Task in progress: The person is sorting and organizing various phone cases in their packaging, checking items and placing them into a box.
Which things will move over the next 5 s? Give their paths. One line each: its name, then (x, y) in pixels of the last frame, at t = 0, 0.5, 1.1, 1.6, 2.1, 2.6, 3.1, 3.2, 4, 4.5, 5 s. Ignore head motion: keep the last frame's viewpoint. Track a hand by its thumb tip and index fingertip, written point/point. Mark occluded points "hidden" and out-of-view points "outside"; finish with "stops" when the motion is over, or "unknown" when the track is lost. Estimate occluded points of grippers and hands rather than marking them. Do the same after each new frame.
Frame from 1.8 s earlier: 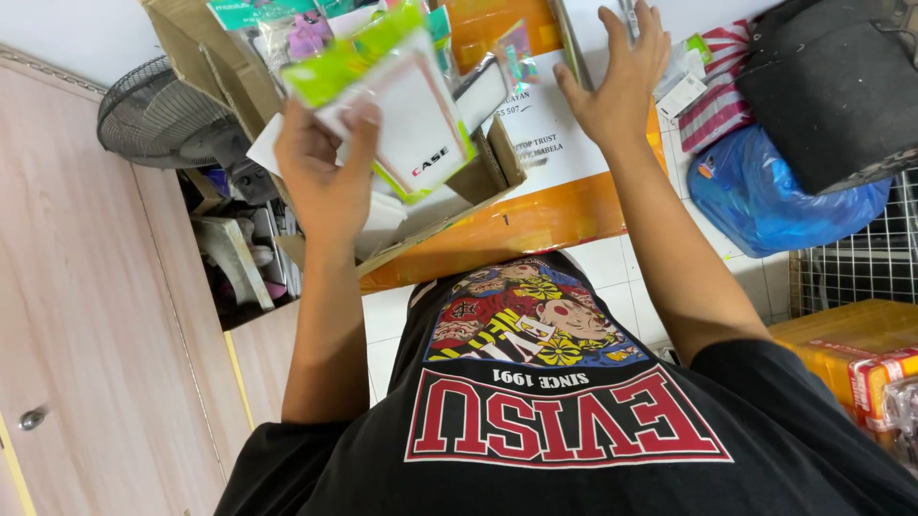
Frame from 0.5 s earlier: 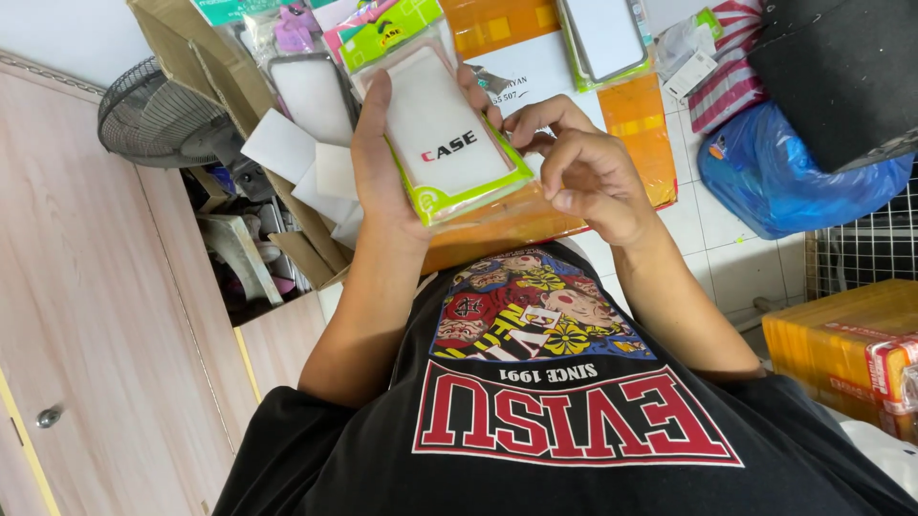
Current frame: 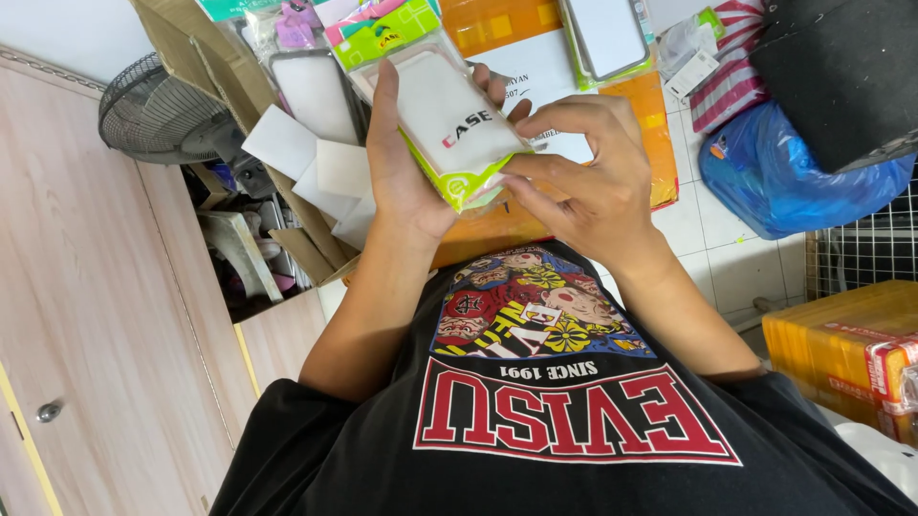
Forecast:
pink-rimmed phone case: (442, 115) (488, 101) (484, 136) (268, 112) (482, 69) outside (592, 19) stops
green CASE plastic sleeve: (430, 103) (413, 117) (472, 34) (213, 71) outside (575, 39) (611, 58) stops
white foam insert: (443, 118) (490, 110) (495, 167) (428, 129) hidden hidden hidden hidden hidden hidden hidden
black-rimmed phone case: hidden hidden hidden hidden hidden (444, 135) (436, 134) (381, 87) (409, 130) (434, 138) (474, 116)
clear FASHION plastic sleeve: hidden hidden hidden hidden hidden (447, 113) (436, 119) (372, 71) (399, 118) (425, 127) (408, 135)
white foam insert: hidden hidden hidden hidden hidden (444, 136) (436, 136) (382, 90) (411, 133) (435, 141) (475, 119)
left hand: (374, 64)/(455, 60) (368, 63)/(483, 31) (436, 105)/(512, 108) (261, 123)/(289, 54) (452, 127)/(441, 76) (447, 153)/(416, 116) (430, 141)/(413, 103) (380, 102)/(346, 69) (313, 53)/(385, 37) (340, 65)/(433, 60) (325, 73)/(422, 33)
right hand: (508, 177)/(512, 165) (537, 212)/(568, 209) (536, 145)/(561, 105) (450, 158)/(466, 125) (518, 131)/(525, 78) (611, 29)/outside (626, 30)/outside (622, 33)/outside (507, 209)/(500, 200) (499, 198)/(503, 194) (542, 242)/(565, 233)

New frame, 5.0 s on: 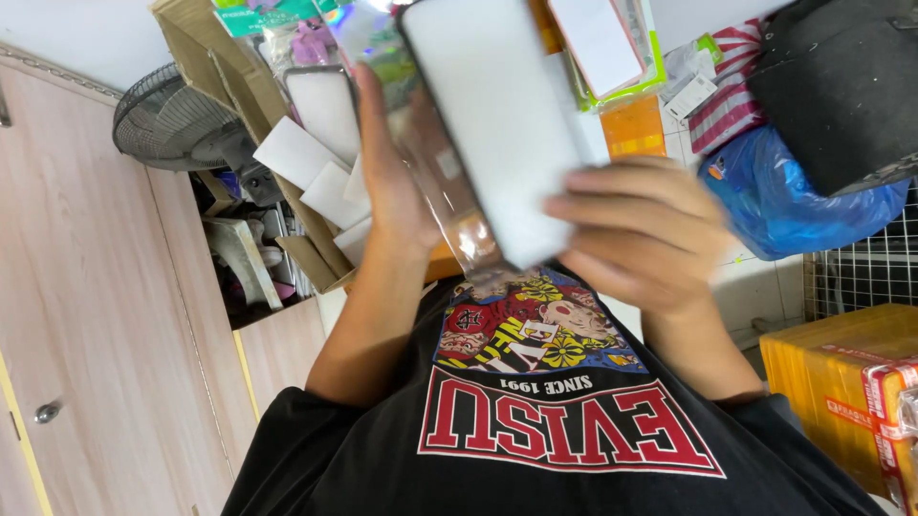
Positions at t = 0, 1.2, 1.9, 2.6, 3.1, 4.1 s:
black-rimmed phone case: (491, 126) (475, 158) (304, 132) (591, 30) (589, 23) (604, 18)
clear FASHION plastic sleeve: (423, 143) (459, 87) (279, 127) (602, 50) (596, 40) (609, 39)
white foam insert: (492, 129) (485, 153) hidden hidden hidden hidden
left hand: (347, 82)/(440, 47) (434, 111)/(515, 128) (287, 107)/(298, 66) (423, 147)/(377, 112) (424, 138)/(368, 113) (425, 149)/(391, 141)
right hand: (553, 249)/(576, 241) (496, 164)/(522, 96) (478, 129)/(470, 99) (615, 49)/(637, 21) (583, 70)/(635, 10) (579, 78)/(660, 1)

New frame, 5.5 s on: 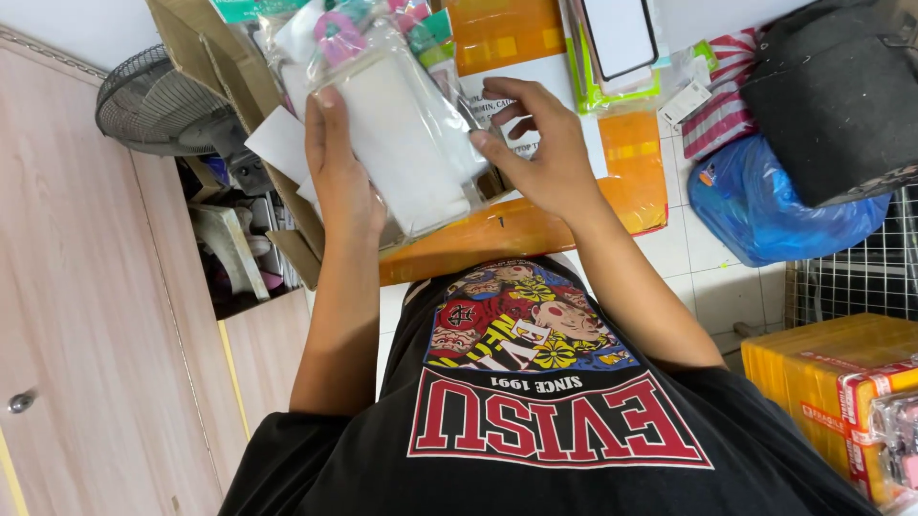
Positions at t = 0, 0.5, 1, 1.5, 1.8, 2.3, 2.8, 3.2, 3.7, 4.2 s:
clear phone case: (399, 140) (301, 125) (399, 136) (409, 131) (415, 129) (415, 140) (423, 141) (432, 138) (439, 126) (436, 114)
clear sleeve with purple hook: (390, 126) (287, 114) (390, 123) (395, 116) (409, 124) (410, 133) (418, 132) (426, 133) (432, 115) (429, 105)
white foam insert: (400, 143) (303, 127) (401, 137) (411, 133) (416, 131) (417, 142) (425, 142) (433, 139) (440, 126) (437, 115)
left hand: (323, 102)/(337, 79) (221, 112)/(230, 79) (326, 87)/(381, 55) (331, 84)/(397, 44) (324, 68)/(391, 37) (332, 73)/(414, 68) (339, 80)/(413, 73) (345, 81)/(418, 70) (347, 64)/(430, 58) (389, 77)/(460, 67)
right hand: (474, 136)/(482, 91) (476, 116)/(479, 106) (477, 183)/(459, 165) (511, 192)/(509, 169) (524, 210)/(518, 210) (485, 205)/(486, 191) (483, 199)/(479, 187) (486, 206)/(470, 184) (494, 200)/(484, 181) (480, 187)/(478, 178)

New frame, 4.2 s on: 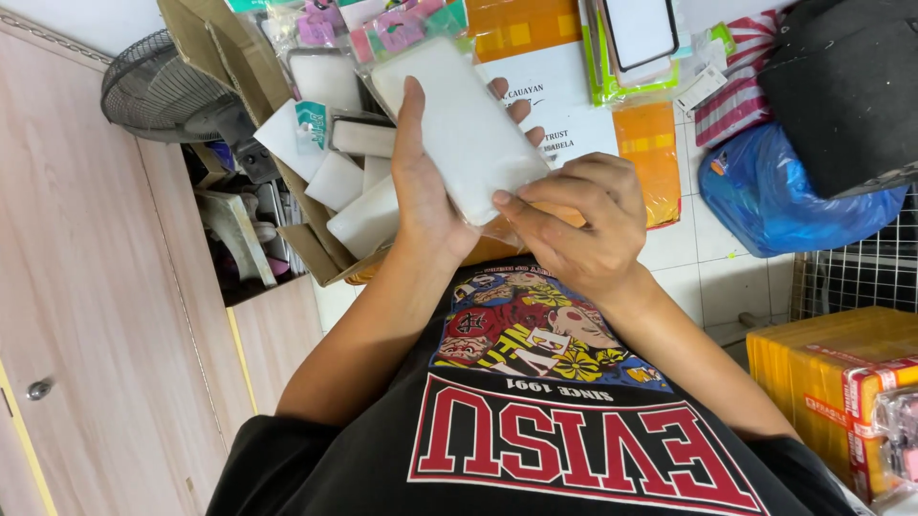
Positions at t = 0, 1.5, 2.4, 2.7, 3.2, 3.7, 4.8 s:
clear phone case: (459, 129) (495, 165) (134, 156) (354, 117) (681, 8) (646, 23) (659, 28)
clear sleeve with purple hook: (450, 118) (507, 62) (127, 159) (348, 116) (672, 32) (643, 44) (653, 60)
white foam insert: (460, 130) (501, 156) (420, 137) hidden hidden hidden hidden
black-edged phone case: (363, 138) (363, 138) hidden hidden (411, 134) (393, 139) (417, 81)
teal AMOR plastic sleeve: (337, 132) (337, 132) (337, 132) (363, 132) (401, 132) (372, 135) (387, 65)
white foam insert: (364, 140) (364, 140) hidden hidden (416, 137) (395, 143) (419, 83)
left hand: (408, 88)/(482, 74) (462, 112)/(527, 122) (156, 159)/(134, 74) (340, 123)/(353, 98) (407, 121)/(376, 87) (360, 141)/(345, 112) (435, 69)/(443, 24)
right hand: (503, 204)/(502, 196) (512, 160)/(522, 82) (471, 140)/(497, 107) (492, 122)/(491, 112) outside (665, 9)/outside (522, 134)/(526, 112)

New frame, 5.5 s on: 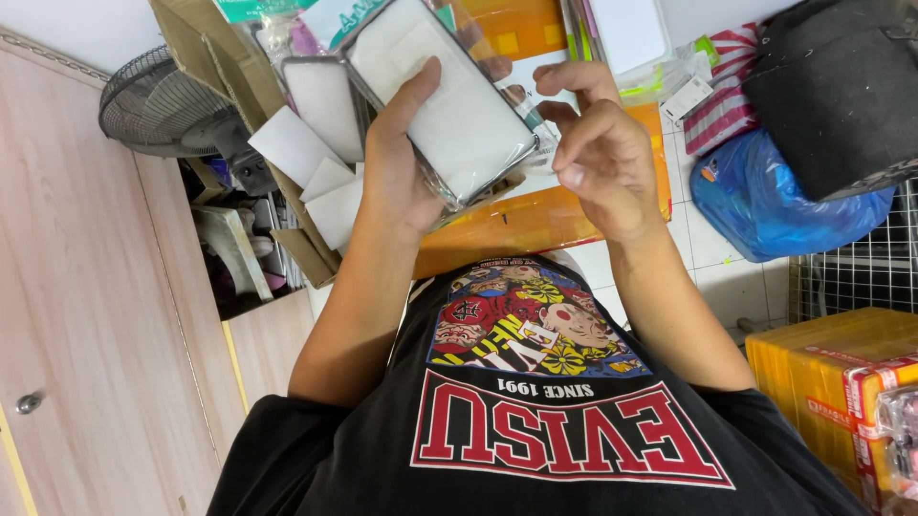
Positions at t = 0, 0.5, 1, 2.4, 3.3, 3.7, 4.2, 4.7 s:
black-edged phone case: (442, 100) (441, 105) (437, 112) (513, 129) (501, 159) (500, 160) (498, 160) (451, 131)
teal AMOR plastic sleeve: (427, 86) (433, 94) (428, 103) (506, 48) (508, 55) (528, 44) (529, 45) (437, 37)
white foam insert: (443, 103) (443, 108) (438, 114) (512, 133) (504, 162) (508, 166) (505, 169) (540, 141)
left hand: (425, 67)/(468, 37) (401, 59)/(474, 50) (381, 57)/(457, 53) (443, 73)/(554, 107) (473, 104)/(536, 132) (491, 109)/(540, 142) (495, 111)/(543, 142) (397, 83)/(479, 88)
right hand: (563, 174)/(568, 171) (511, 191)/(521, 164) (532, 209)/(513, 200) (526, 221)/(536, 188) (522, 139)/(534, 120) (536, 108)/(536, 82) (541, 101)/(541, 87) (559, 136)/(583, 53)

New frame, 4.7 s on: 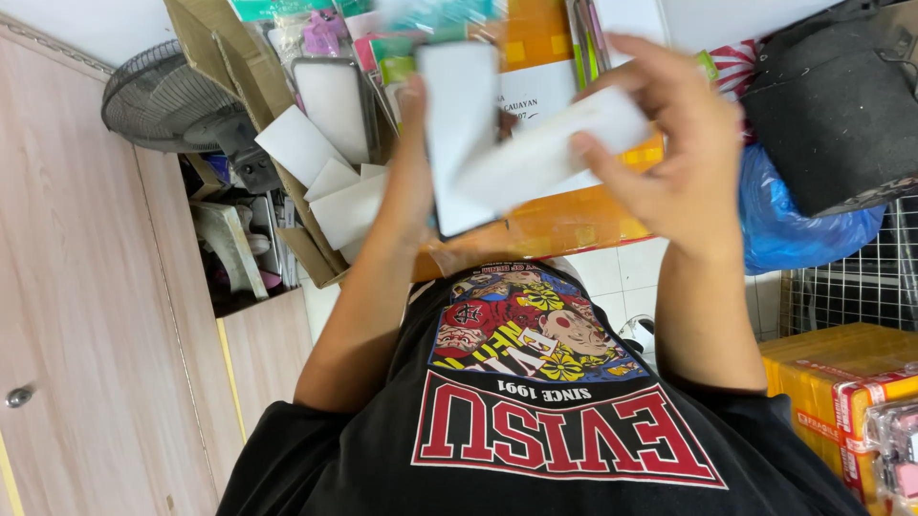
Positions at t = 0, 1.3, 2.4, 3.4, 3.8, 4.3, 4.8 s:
black-edged phone case: (462, 136) (638, 24) (650, 40) stops
teal AMOR plastic sleeve: (452, 43) (633, 46) (652, 85) stops
pink-rimmed phone case: hidden (435, 126) (410, 107) (444, 124) (504, 211) (472, 139) (478, 162)
green CASE plastic sleeve: (397, 86) (431, 116) (382, 93) (432, 112) (342, 84) (415, 65) (449, 67)
white foam insert: hidden (436, 131) (413, 111) (446, 124) (501, 203) (474, 127) (480, 174)
left hand: (410, 86)/(490, 94) (423, 120)/(379, 76) (396, 88)/(454, 31) (371, 49)/(469, 61) (270, 49)/(354, 30) (400, 72)/(514, 67) (423, 96)/(517, 111)
right hand: (570, 146)/(597, 65) (638, 43)/outside (541, 141)/(546, 112) (519, 181)/(533, 168) (572, 259)/(614, 234) (518, 240)/(531, 211) (485, 197)/(496, 119)

